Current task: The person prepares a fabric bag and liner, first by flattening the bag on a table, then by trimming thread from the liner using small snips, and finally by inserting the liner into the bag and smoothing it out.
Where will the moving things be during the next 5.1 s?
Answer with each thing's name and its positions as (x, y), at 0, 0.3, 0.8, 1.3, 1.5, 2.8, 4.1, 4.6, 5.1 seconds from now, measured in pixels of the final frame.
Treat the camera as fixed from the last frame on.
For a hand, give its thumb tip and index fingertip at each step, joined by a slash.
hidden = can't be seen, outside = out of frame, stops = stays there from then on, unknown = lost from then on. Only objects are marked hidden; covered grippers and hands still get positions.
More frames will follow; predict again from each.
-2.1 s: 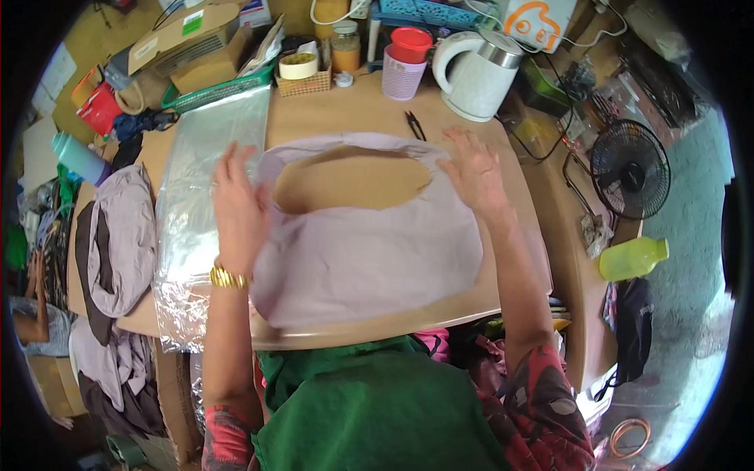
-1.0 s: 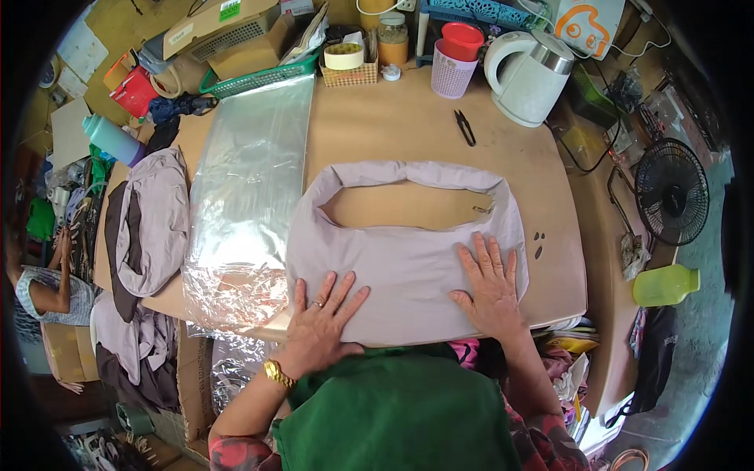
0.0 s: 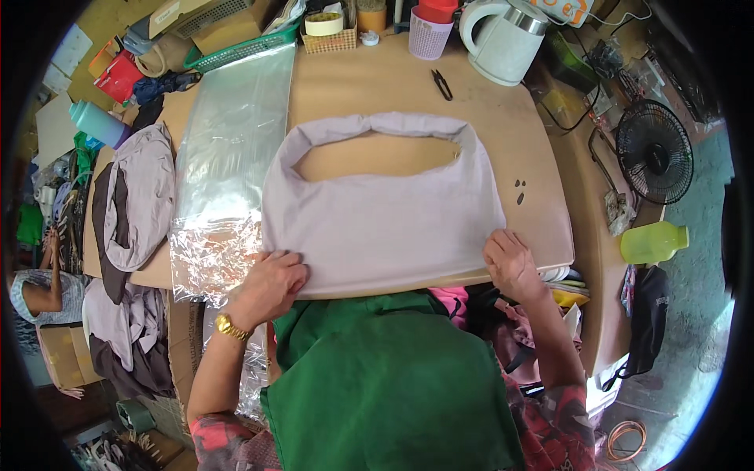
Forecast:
lavender fabric shoulder bag: (384, 214) (381, 214) (382, 203) (386, 194) stops
left hand: (289, 287)/(294, 284) (311, 145)/(335, 152) (269, 167)/(284, 157) (290, 152)/(303, 142) (392, 225)/(387, 182) (263, 175)/(251, 142) (200, 248)/(191, 243) (245, 267)/(234, 234) (229, 205)/(214, 183)
right hand: (495, 263)/(492, 253) (454, 132)/(411, 143) (517, 150)/(478, 130) (454, 138)/(449, 131) (385, 192)/(389, 147) (459, 250)/(463, 202) (202, 200)/(198, 191) (222, 318)/(210, 315) (273, 280)/(271, 266)

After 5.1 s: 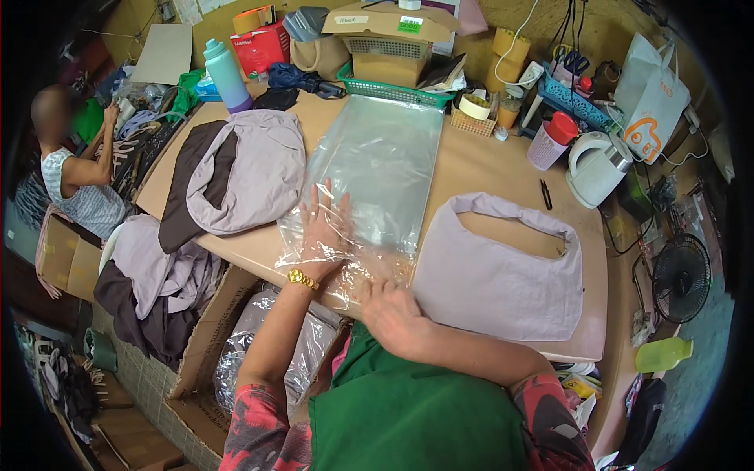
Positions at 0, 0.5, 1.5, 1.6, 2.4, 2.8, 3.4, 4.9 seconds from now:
clear plastic bag: hidden hidden hidden hidden (361, 191) (357, 203) (191, 326) (275, 367)
left hand: (348, 225)/(345, 199) (348, 207)/(342, 190) (334, 200)/(332, 180) (329, 201)/(329, 185) (326, 263)/(328, 247) (328, 272)/(342, 264) (96, 454)/(93, 450) (363, 339)/(359, 332)
right hand: (373, 308)/(375, 295) (342, 278)/(339, 262) (341, 209)/(361, 176) (339, 211)/(361, 175) (315, 264)/(303, 219) (343, 212)/(349, 176) (355, 211)/(351, 172) (343, 324)/(349, 322)

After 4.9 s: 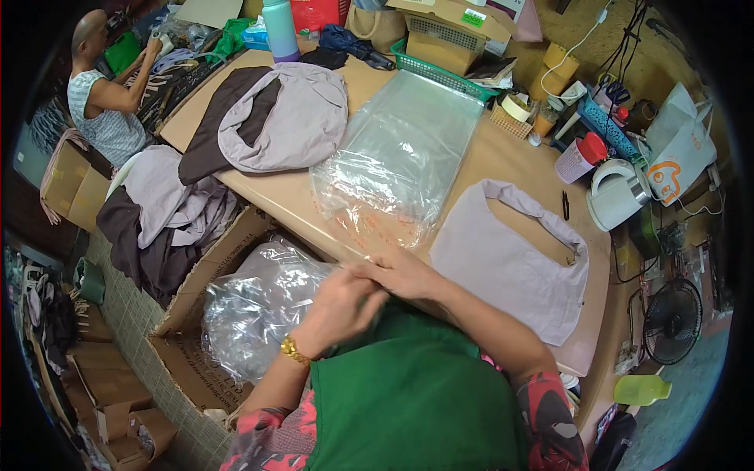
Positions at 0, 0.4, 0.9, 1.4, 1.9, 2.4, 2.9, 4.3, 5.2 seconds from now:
clear plastic bag: (283, 309) (342, 277) (356, 278) (434, 284) (476, 298) (485, 307) (468, 297) (487, 300) (487, 302)
left hand: (380, 295)/(377, 288) (345, 154)/(332, 153) (367, 146)/(355, 149) (404, 248)/(403, 235) (468, 232)/(460, 221) (484, 280)/(488, 251) (464, 262)/(455, 244) (483, 263)/(486, 259) (499, 268)/(491, 272)
right hand: (362, 277)/(366, 279) (424, 264)/(419, 265) (425, 266)/(417, 265) (562, 242)/(552, 240) (594, 283)/(595, 273) (579, 276)/(597, 260) (506, 249)/(505, 250) (489, 274)/(493, 276) (499, 268)/(497, 274)

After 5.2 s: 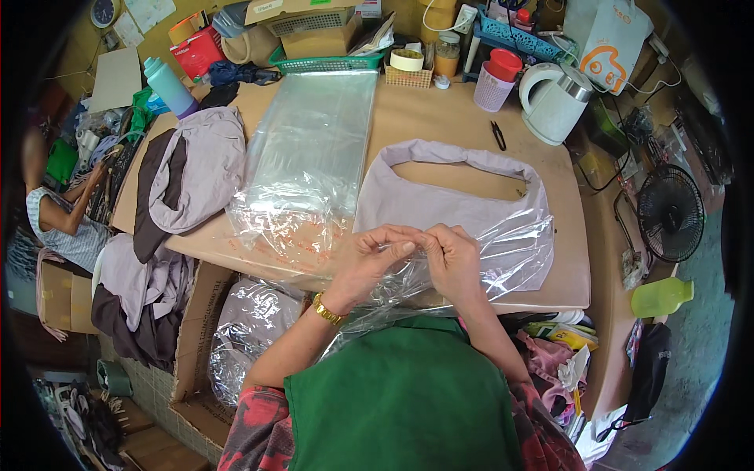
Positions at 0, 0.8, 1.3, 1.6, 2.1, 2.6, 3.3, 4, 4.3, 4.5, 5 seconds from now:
clear plastic bag: (418, 277) (373, 275) (375, 277) (375, 263) (383, 280) (366, 264) (448, 271) (439, 270) (372, 264) (447, 279) (450, 281)
left hand: (415, 238)/(409, 245) (296, 193)/(311, 201) (313, 173)/(315, 197) (278, 142)/(290, 154) (318, 177)/(330, 191) (288, 167)/(304, 176) (353, 257)/(352, 254) (358, 284)/(368, 285) (267, 180)/(278, 199) (349, 279)/(357, 279) (346, 298)/(358, 290)
right hand: (421, 236)/(423, 242) (428, 305)/(431, 285) (422, 338)/(421, 320) (478, 360)/(450, 326) (492, 306)/(492, 299) (482, 292)/(483, 294) (547, 236)/(530, 253) (552, 220)/(527, 223) (463, 316)/(465, 325) (567, 238)/(549, 249) (575, 254)/(564, 251)

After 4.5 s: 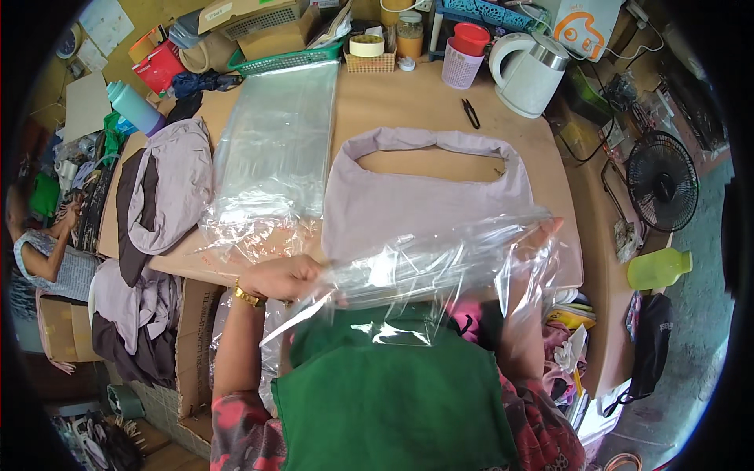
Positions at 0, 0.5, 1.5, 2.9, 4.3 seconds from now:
lavender fabric shoulder bag: (429, 211) (429, 211) hidden (440, 220) (448, 208)
clear plastic bag: (424, 273) (427, 275) (425, 243) (496, 196) (426, 135)
left hand: (323, 283)/(332, 281) (322, 302)/(336, 291) (271, 274)/(305, 227) (441, 284)/(433, 237) (418, 209)/(465, 152)
right hand: (552, 217)/(532, 231) (562, 234)/(550, 232) (620, 240)/(585, 203) (490, 232)/(486, 224) (473, 177)/(479, 162)

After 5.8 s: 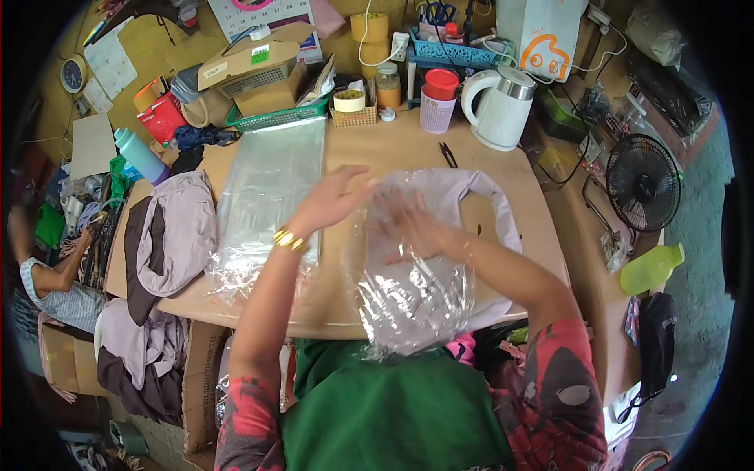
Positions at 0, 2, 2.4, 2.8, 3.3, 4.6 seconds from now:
lavender fabric shoulder bag: (434, 259) (427, 270) (431, 274) (431, 273) (436, 242) (432, 262)
clear plastic bag: (410, 268) (430, 282) (434, 280) (436, 283) (444, 263) (435, 266)
left hand: (373, 186)/(365, 170) (338, 278)/(319, 258) (340, 271)/(333, 262) (327, 269)/(336, 269) (382, 305)/(346, 270) (347, 260)/(337, 263)
right hand: (388, 262)/(369, 223) (376, 262)/(376, 227) (418, 233)/(439, 201) (423, 226)/(444, 197) (435, 211)/(451, 186) (396, 267)/(396, 223)

